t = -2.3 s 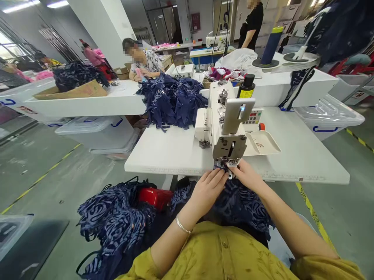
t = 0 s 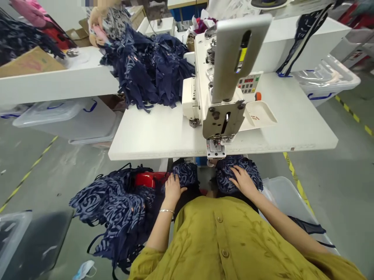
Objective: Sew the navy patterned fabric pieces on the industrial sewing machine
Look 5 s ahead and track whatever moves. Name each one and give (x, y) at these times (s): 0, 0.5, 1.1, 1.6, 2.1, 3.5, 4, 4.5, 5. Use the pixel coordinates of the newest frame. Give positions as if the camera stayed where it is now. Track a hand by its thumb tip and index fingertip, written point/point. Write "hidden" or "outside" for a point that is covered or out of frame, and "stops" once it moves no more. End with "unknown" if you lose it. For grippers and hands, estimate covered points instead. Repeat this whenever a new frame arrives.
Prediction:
navy patterned fabric piece: (183, 173) (177, 177) stops
navy patterned fabric piece: (235, 174) (230, 178) (225, 191) (230, 178) (228, 169) (221, 186) (235, 193) (219, 187) (219, 178)
left hand: (186, 184)/(178, 173) (213, 177)/(212, 174) (228, 184)/(231, 171) (225, 167)/(231, 160) (205, 167)/(217, 154) (218, 178)/(225, 180) (239, 200)/(235, 174) (219, 169)/(219, 172) (213, 159)/(217, 152)
right hand: (231, 178)/(230, 170) (225, 186)/(222, 187) (227, 176)/(220, 180) (231, 143)/(228, 152) (219, 137)/(214, 134) (229, 186)/(224, 173) (232, 182)/(232, 188) (231, 163)/(224, 161) (222, 139)/(215, 136)

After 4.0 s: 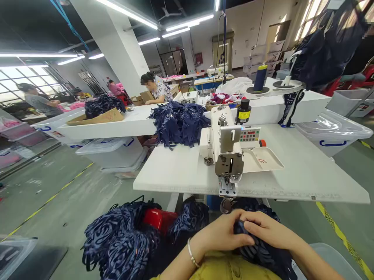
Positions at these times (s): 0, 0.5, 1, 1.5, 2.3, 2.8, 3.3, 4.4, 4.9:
navy patterned fabric piece: (248, 237) (232, 228) (232, 220) (242, 218) (242, 217) (228, 228) (183, 216) (190, 213) (190, 213)
navy patterned fabric piece: hidden hidden hidden hidden hidden hidden (253, 212) (227, 233) hidden
left hand: (253, 249)/(248, 217) (230, 206)/(231, 211) (225, 196)/(228, 190) (225, 201)/(232, 191) (227, 201)/(232, 189) (223, 235)/(211, 204) (180, 221)/(179, 206) (219, 216)/(209, 227) unknown
right hand: (244, 223)/(245, 233) (241, 201)/(235, 200) (232, 178)/(227, 175) (230, 172)/(225, 167) (236, 175)/(233, 167) (247, 223)/(235, 229) (250, 206)/(250, 203) (255, 211)/(253, 212) (258, 212)/(258, 209)

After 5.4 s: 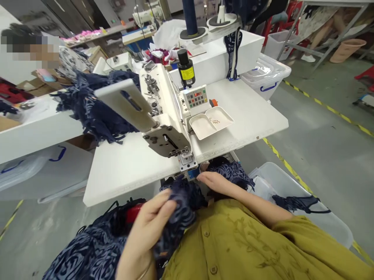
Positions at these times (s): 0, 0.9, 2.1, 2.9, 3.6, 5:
navy patterned fabric piece: hidden (191, 188) (194, 186) (170, 214) (205, 196) (192, 187)
right hand: (202, 179)/(199, 182) (187, 151)/(186, 151) (190, 149)/(189, 146) (199, 191)/(201, 187) (210, 171)/(212, 172) (187, 150)/(181, 150)

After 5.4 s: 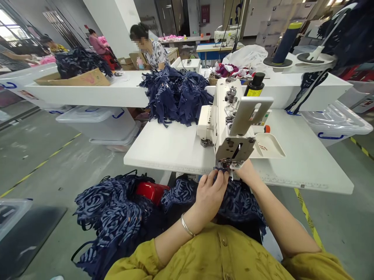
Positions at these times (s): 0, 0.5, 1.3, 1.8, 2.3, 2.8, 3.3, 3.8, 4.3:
navy patterned fabric piece: (236, 199) (233, 199) (188, 189) (184, 191) (180, 193) stops
navy patterned fabric piece: hidden hidden hidden (237, 203) (234, 209) (235, 210) (240, 210) (233, 197) (235, 199)
left hand: (222, 183)/(227, 174) (222, 183)/(228, 174) (161, 188)/(166, 176) (174, 204)/(174, 198) (225, 202)/(221, 206) (225, 197)/(229, 199) (237, 194)/(236, 193) (213, 187)/(225, 175) (215, 187)/(226, 174)
right hand: (228, 157)/(222, 154) (233, 167)/(233, 173) (223, 192)/(219, 191) (239, 201)/(237, 201) (238, 214)/(233, 211) (235, 193)/(230, 198) (245, 179)/(240, 178) (229, 158)/(225, 153) (228, 158)/(225, 152)

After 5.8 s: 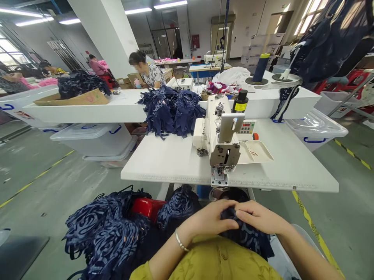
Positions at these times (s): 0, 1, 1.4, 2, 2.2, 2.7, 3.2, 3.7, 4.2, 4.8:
navy patterned fabric piece: (241, 227) (231, 202) (230, 200) (229, 205) (225, 205) (183, 202) (191, 202) (177, 206) stops
navy patterned fabric piece: hidden hidden hidden hidden hidden hidden (240, 213) (235, 220) (233, 214) (232, 204)
left hand: (235, 225)/(235, 203) (217, 192)/(225, 183) (218, 190)/(223, 180) (217, 189)/(224, 178) (224, 226)/(217, 189) (162, 196)/(169, 180) (191, 214)/(182, 199) (230, 204)/(224, 213) (230, 195)/(228, 202) (213, 192)/(221, 182)
right hand: (237, 214)/(250, 225) (226, 167)/(220, 164) (221, 165)/(218, 160) (226, 186)/(224, 187) (232, 197)/(222, 200) (220, 204)/(216, 202) (231, 212)/(230, 214) (244, 220)/(246, 230) (236, 181)/(230, 181) (224, 166)/(220, 162)

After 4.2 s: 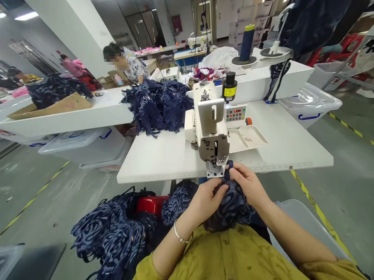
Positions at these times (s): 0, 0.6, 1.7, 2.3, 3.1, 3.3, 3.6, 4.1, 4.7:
navy patterned fabric piece: (229, 204) (228, 193) (222, 191) (234, 208) (215, 192) (227, 195) (229, 195) (230, 195) (224, 195)
left hand: (225, 186)/(224, 192) (208, 185)/(216, 174) (217, 184)/(219, 176) (217, 200)/(217, 183) (204, 178)/(205, 171) (215, 185)/(220, 174) (215, 183)/(219, 173) (215, 182)/(220, 172) (225, 207)/(218, 180)
right hand: (230, 171)/(224, 171) (217, 157)/(213, 154) (222, 182)/(218, 175) (243, 203)/(254, 208) (219, 166)/(218, 166) (220, 163)/(217, 160) (219, 159)/(214, 155) (218, 158)/(213, 152) (228, 190)/(228, 196)

